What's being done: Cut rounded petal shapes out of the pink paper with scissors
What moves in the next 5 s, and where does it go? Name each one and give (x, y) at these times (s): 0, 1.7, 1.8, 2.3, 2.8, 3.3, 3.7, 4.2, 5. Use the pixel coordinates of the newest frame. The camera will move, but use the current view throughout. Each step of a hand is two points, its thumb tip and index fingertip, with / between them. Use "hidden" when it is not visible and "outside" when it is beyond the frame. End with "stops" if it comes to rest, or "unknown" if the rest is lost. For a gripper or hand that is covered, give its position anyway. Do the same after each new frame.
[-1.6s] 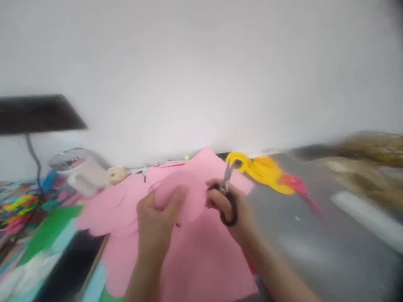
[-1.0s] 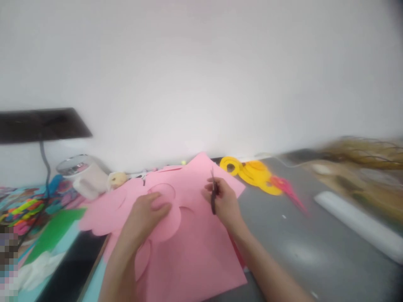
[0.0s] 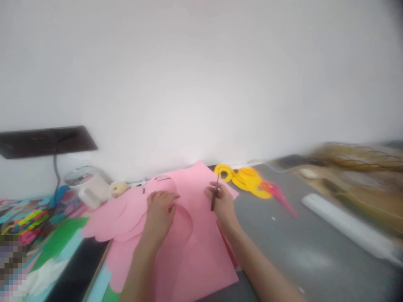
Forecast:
black-handled scissors: (215, 194) (193, 221) (196, 220) (187, 211) (190, 213) (192, 210) (194, 210) stops
pink paper sheet with cutouts: (186, 194) (177, 193) (174, 191) (150, 183) (153, 186) (158, 185) (162, 184) (165, 186) (165, 188)
left hand: (171, 204)/(180, 198) (175, 193)/(161, 210) (170, 192)/(156, 211) (156, 189)/(144, 214) (168, 191)/(149, 209) (171, 195)/(163, 198) (173, 198)/(163, 202) (176, 198)/(169, 205) (177, 198)/(172, 202)
right hand: (205, 188)/(210, 184) (180, 223)/(177, 213) (179, 223)/(180, 210) (175, 230)/(181, 204) (176, 223)/(179, 209) (180, 221)/(186, 214) (180, 221)/(191, 213) (180, 223)/(192, 211) (179, 219)/(192, 212)

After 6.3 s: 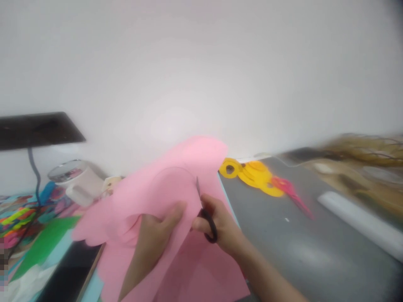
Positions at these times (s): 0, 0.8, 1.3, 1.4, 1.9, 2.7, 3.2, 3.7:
left hand: (181, 201)/(174, 203) (176, 198)/(172, 214) (177, 201)/(169, 203) (177, 202)/(170, 203) (176, 203)/(171, 204) (177, 204)/(174, 206) (136, 190)/(162, 200) unknown
right hand: (182, 226)/(199, 217) (183, 227)/(197, 216) (182, 232)/(199, 217) (182, 232)/(199, 217) (182, 230)/(196, 220) (183, 233)/(198, 222) (191, 220)/(196, 216) (183, 216)/(196, 216)

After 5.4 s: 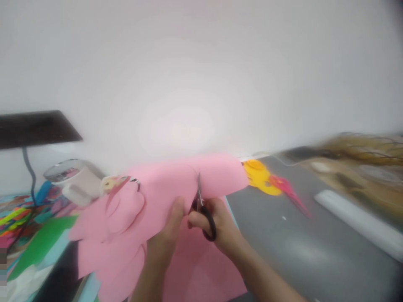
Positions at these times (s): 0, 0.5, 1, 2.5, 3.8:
black-handled scissors: (201, 207) (201, 207) (202, 208) (200, 210) (194, 216)
pink paper sheet with cutouts: (167, 193) (166, 193) (166, 194) hidden (151, 187)
right hand: (183, 217)/(195, 224) (182, 217)/(193, 226) (182, 221)/(196, 218) (183, 222)/(196, 221) (174, 233)/(189, 227)

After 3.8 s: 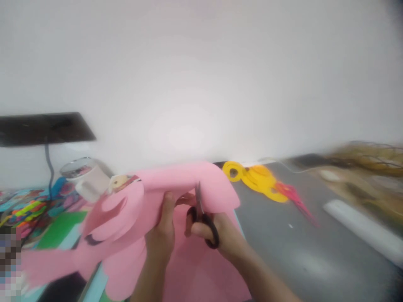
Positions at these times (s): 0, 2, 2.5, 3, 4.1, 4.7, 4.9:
black-handled scissors: (201, 216) (208, 206) (208, 205) (209, 205) (209, 208) stops
pink paper sheet with cutouts: (161, 186) hidden hidden hidden (182, 182) stops
right hand: (183, 231)/(195, 227) (196, 216)/(198, 212) (196, 215)/(200, 213) (196, 214)/(201, 214) (197, 218)/(198, 214) (190, 219)/(195, 214) (192, 220)/(198, 214)

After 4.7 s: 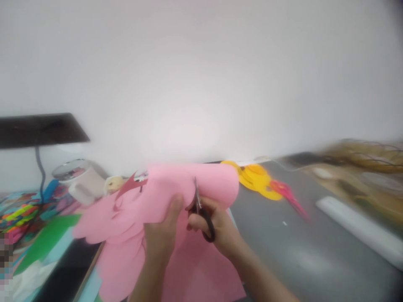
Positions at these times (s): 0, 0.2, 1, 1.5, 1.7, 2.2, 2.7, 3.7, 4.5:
pink paper sheet with cutouts: (176, 185) (177, 184) (178, 183) (178, 182) (178, 182) (182, 181) (185, 181) (184, 179) (187, 178)
left hand: (179, 196)/(171, 197) (179, 196)/(166, 186) (180, 196)/(166, 184) (177, 198)/(161, 183) (177, 199)/(162, 185) (178, 195)/(172, 198) (183, 199)/(172, 195) (179, 197)/(171, 200) (183, 200)/(178, 205)

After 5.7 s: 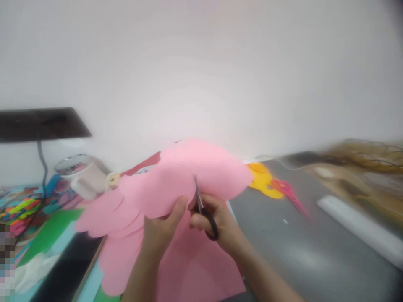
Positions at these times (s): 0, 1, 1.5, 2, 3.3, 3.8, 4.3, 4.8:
black-handled scissors: (201, 209) (198, 212) (200, 211) (200, 212) (200, 212) (196, 215) stops
left hand: (181, 196)/(178, 197) (180, 195)/(174, 200) (184, 198)/(179, 203) (185, 198)/(177, 203) (180, 198)/(173, 211) (180, 195)/(171, 209) (182, 197)/(176, 209) (182, 198)/(174, 211)
right hand: (185, 221)/(191, 212) (181, 227)/(189, 216) (184, 230)/(194, 216) (184, 229)/(194, 218) (183, 227)/(190, 217) (178, 234)/(188, 220) (181, 232)/(190, 218) (183, 233)/(190, 218)

